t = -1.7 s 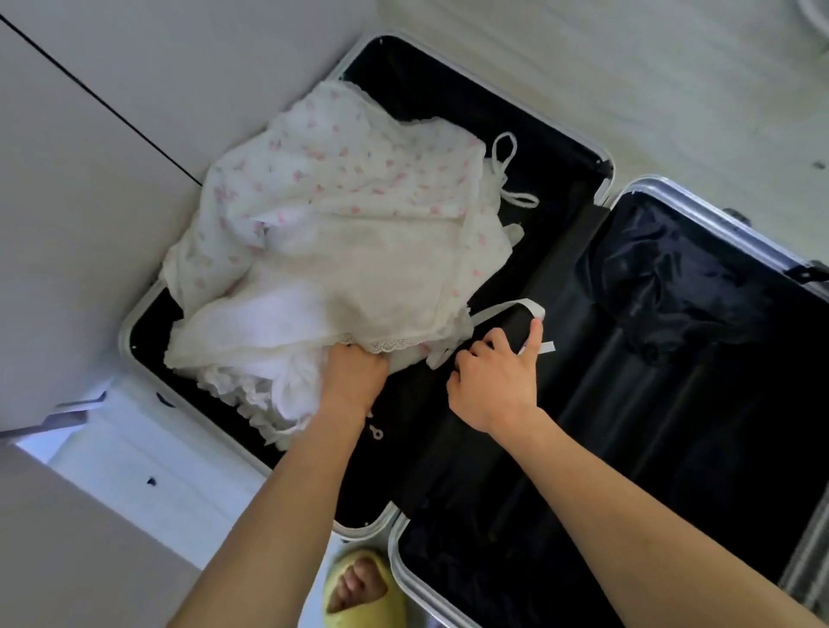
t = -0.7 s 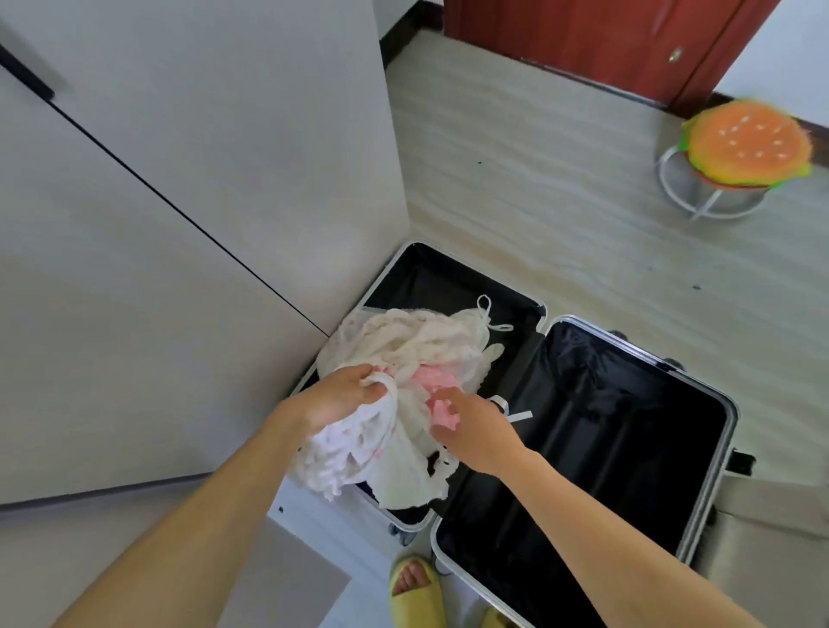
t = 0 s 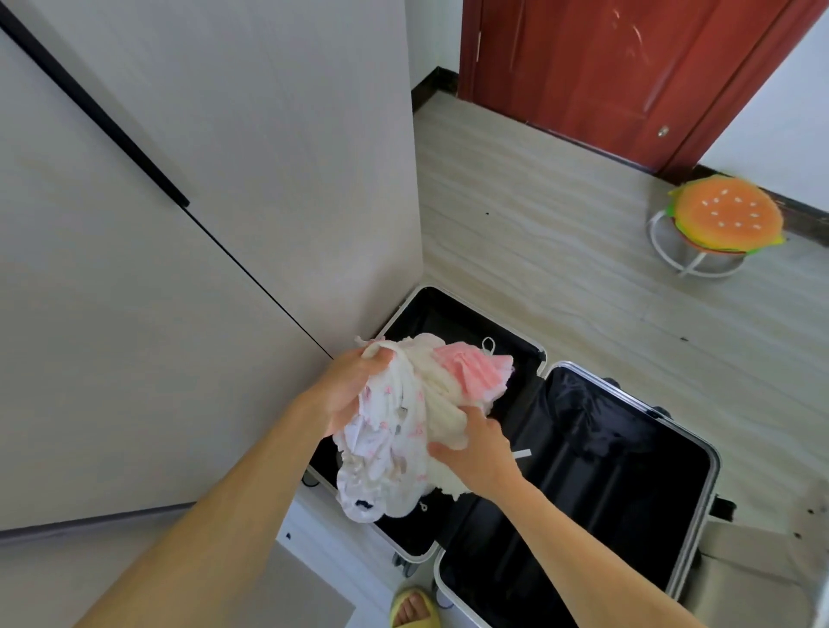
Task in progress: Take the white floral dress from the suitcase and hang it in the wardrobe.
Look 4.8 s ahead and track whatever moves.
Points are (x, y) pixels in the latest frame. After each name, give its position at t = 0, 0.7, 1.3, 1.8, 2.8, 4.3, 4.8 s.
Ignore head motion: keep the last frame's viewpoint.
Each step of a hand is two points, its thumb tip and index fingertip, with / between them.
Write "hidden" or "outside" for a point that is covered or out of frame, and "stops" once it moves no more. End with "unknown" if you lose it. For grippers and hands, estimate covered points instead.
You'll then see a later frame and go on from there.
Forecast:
white floral dress: (386, 434) (366, 441) (378, 435) (401, 354) hidden hidden hidden
small pink garment: (474, 369) (416, 372) stops
left hand: (392, 355)/(403, 355) (348, 379)/(343, 402) (341, 296)/(313, 320) (180, 161)/(191, 195) unknown
right hand: (429, 437)/(456, 406) (463, 433)/(468, 413) (425, 391)/(426, 404) outside unknown

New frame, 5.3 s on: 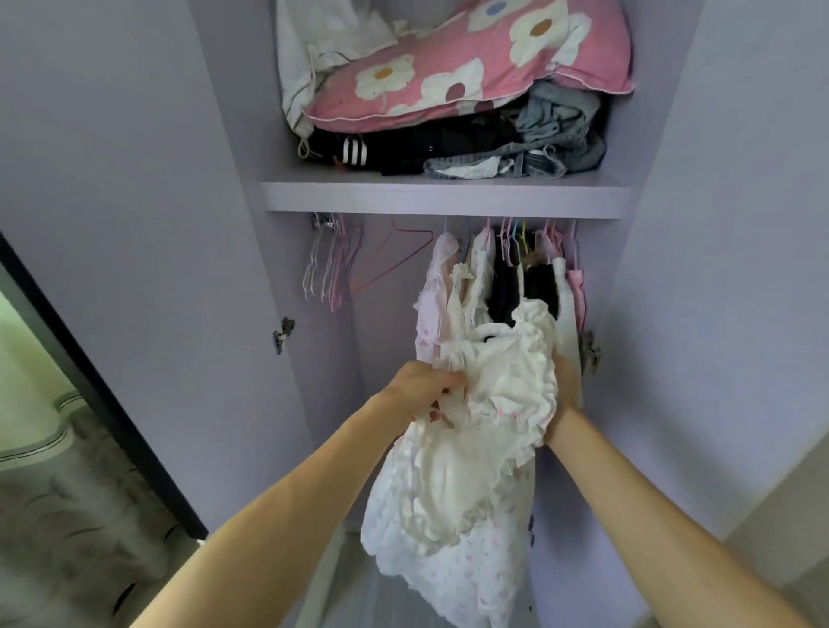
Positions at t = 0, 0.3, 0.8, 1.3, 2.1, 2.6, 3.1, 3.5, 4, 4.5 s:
white floral dress: (466, 466) (449, 457) (427, 451) (366, 420) (273, 367) (262, 387) (250, 392) (268, 432) (370, 476) (464, 512)
pink plastic hanger: (342, 263) (342, 263) (342, 263) (342, 263) (339, 252) (329, 253) (339, 277) (354, 309) (422, 366) (517, 366)
left hand: (466, 381)/(456, 395) (377, 304)/(375, 309) (423, 332)/(415, 327) (300, 323)/(300, 327) (244, 297)/(245, 249) (243, 307)/(241, 257) (237, 310)/(240, 315) (287, 345)/(291, 348) (387, 347)/(383, 365) (480, 354)/(448, 388)
right hand: (540, 348)/(524, 353) (501, 376)/(493, 361) (418, 341)/(421, 353) (406, 302)/(396, 307) (328, 276)/(336, 277) (315, 281)/(316, 288) (326, 308)/(330, 308) (360, 351)/(370, 350) (406, 396)/(423, 403) (554, 313)/(543, 323)

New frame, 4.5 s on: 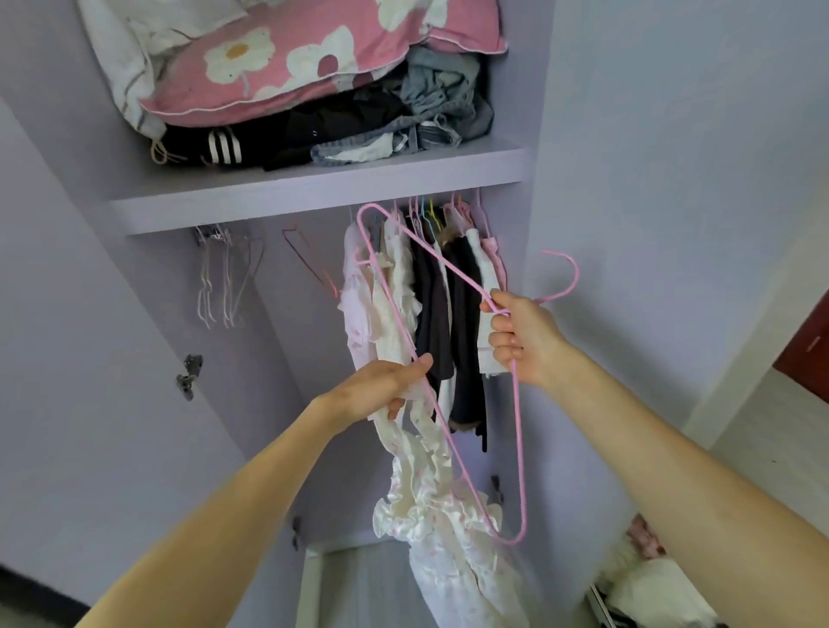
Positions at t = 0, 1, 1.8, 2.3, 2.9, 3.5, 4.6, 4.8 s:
white floral dress: (447, 531) (408, 521) (437, 488) (376, 493) (355, 478) (327, 484) (328, 351) (322, 334)
pink plastic hanger: (466, 356) (472, 309) (409, 291) (363, 294) (322, 320) (289, 314) (305, 276) (300, 272)
left hand: (427, 356)/(401, 399) (399, 361)/(400, 362) (289, 357)/(301, 337) (277, 357)/(285, 348) (263, 296)/(275, 283) (235, 341)/(224, 316) (209, 221)/(191, 187) (207, 220)/(189, 187)
right hand: (492, 296)/(484, 308) (510, 277)/(507, 287) (396, 247)/(405, 268) (357, 255)/(367, 277) (305, 294)/(307, 307) (353, 315)/(348, 333) (333, 262)/(333, 256) (323, 247)/(323, 245)

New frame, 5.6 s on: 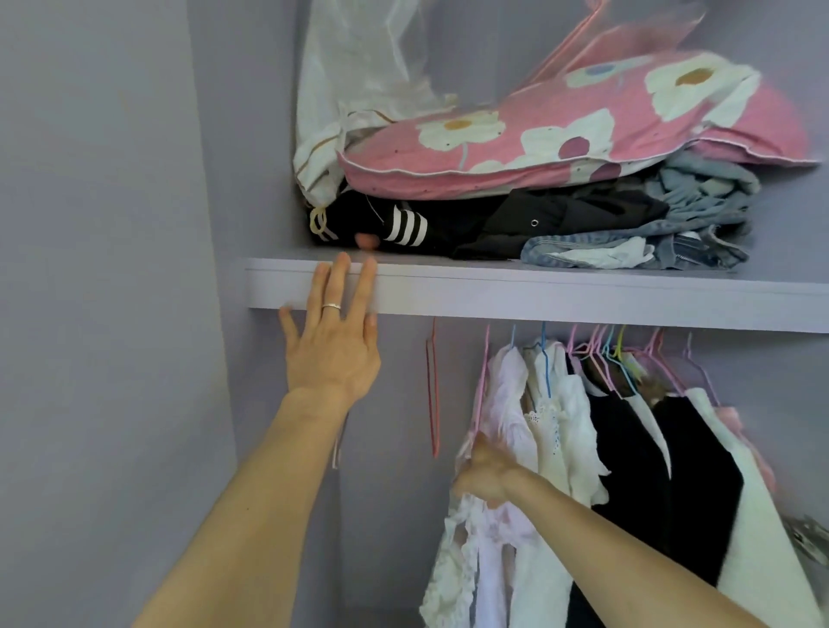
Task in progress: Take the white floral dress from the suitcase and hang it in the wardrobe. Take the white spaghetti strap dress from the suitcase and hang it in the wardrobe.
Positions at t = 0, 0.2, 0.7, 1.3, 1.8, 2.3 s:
white floral dress: (453, 563) (447, 611) (447, 611) hidden hidden hidden
left hand: (366, 312)/(363, 255) (371, 346)/(393, 260) outside unknown
right hand: (456, 490)/(471, 438) (473, 477)/(478, 450) outside unknown

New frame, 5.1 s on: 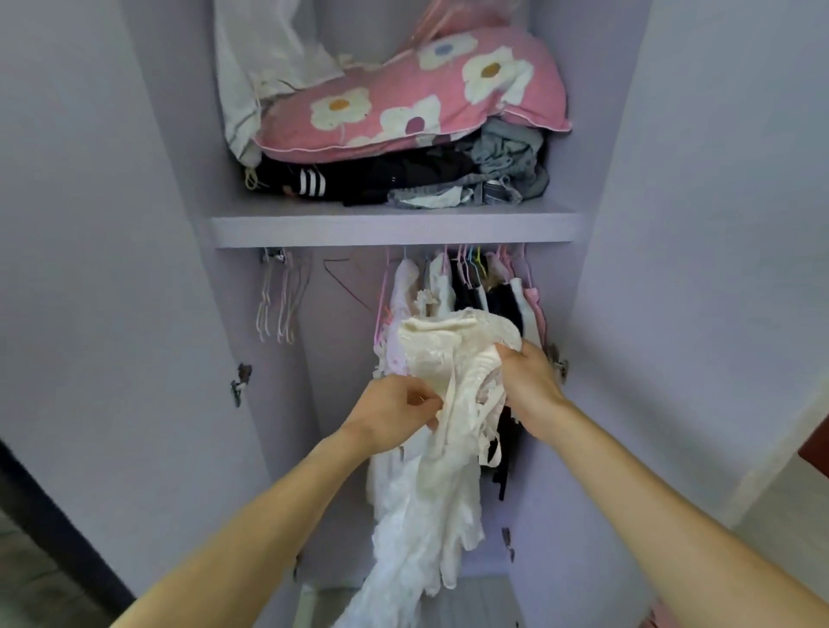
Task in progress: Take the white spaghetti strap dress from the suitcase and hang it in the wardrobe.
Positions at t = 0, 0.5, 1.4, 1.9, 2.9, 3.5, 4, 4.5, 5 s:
white spaghetti strap dress: (434, 466) (474, 458) (442, 399) (442, 426) (453, 428) (411, 445) (454, 443) (480, 421) (517, 418)
left hand: (440, 403)/(440, 404) (455, 352)/(457, 379) (364, 208)/(374, 208) (468, 306)/(463, 296) (467, 232)/(461, 255) (431, 223)/(435, 243) (442, 258)/(438, 278) (450, 292)/(455, 278) (501, 310)/(514, 314)
right hand: (499, 346)/(486, 345) (501, 321)/(492, 326) (550, 301)/(552, 302) (499, 286)/(496, 285) (572, 364)/(572, 360) (487, 384)/(491, 365) (454, 292)/(447, 312) (496, 248)/(476, 224) (511, 250)/(509, 254)

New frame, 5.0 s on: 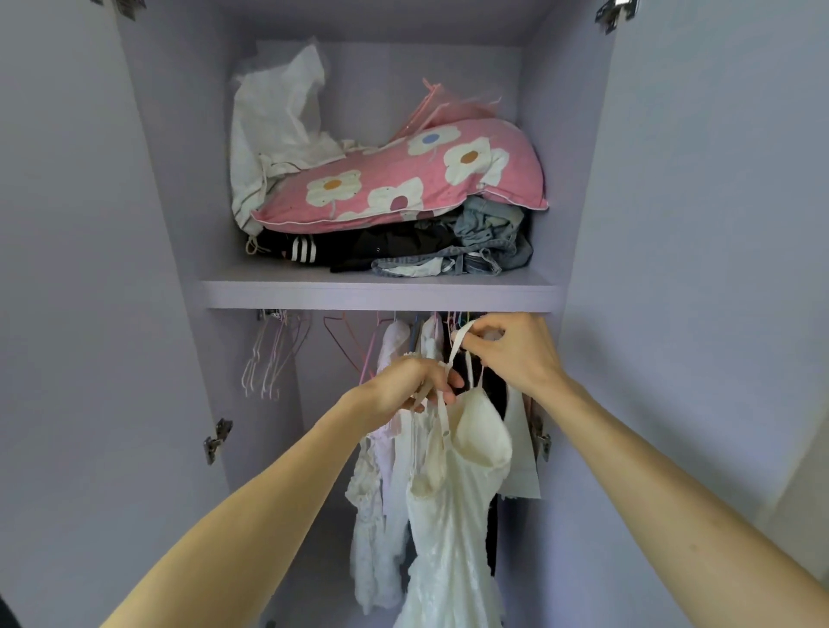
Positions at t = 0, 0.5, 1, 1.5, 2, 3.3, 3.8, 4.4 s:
white spaghetti strap dress: (453, 511) (421, 507) (336, 505) (189, 476) (200, 457) (201, 491) (257, 554) (416, 570)
pale thin hanger with hooks: (272, 356) (272, 356) (272, 356) (272, 356) (272, 356) (295, 373) (337, 384) (459, 449)
left hand: (445, 394)/(457, 399) (425, 362)/(417, 369) (248, 353)/(263, 342) (160, 337)/(157, 311) (180, 347)/(183, 307) (179, 387)/(188, 398) (301, 399)/(306, 423) (426, 406)/(421, 430)
right hand: (460, 334)/(461, 336) (433, 384)/(437, 406) (350, 382)/(351, 391) (294, 386)/(294, 383) (272, 379)/(287, 370) (314, 376)/(316, 401) (393, 405)/(408, 439) (492, 390)/(487, 414)

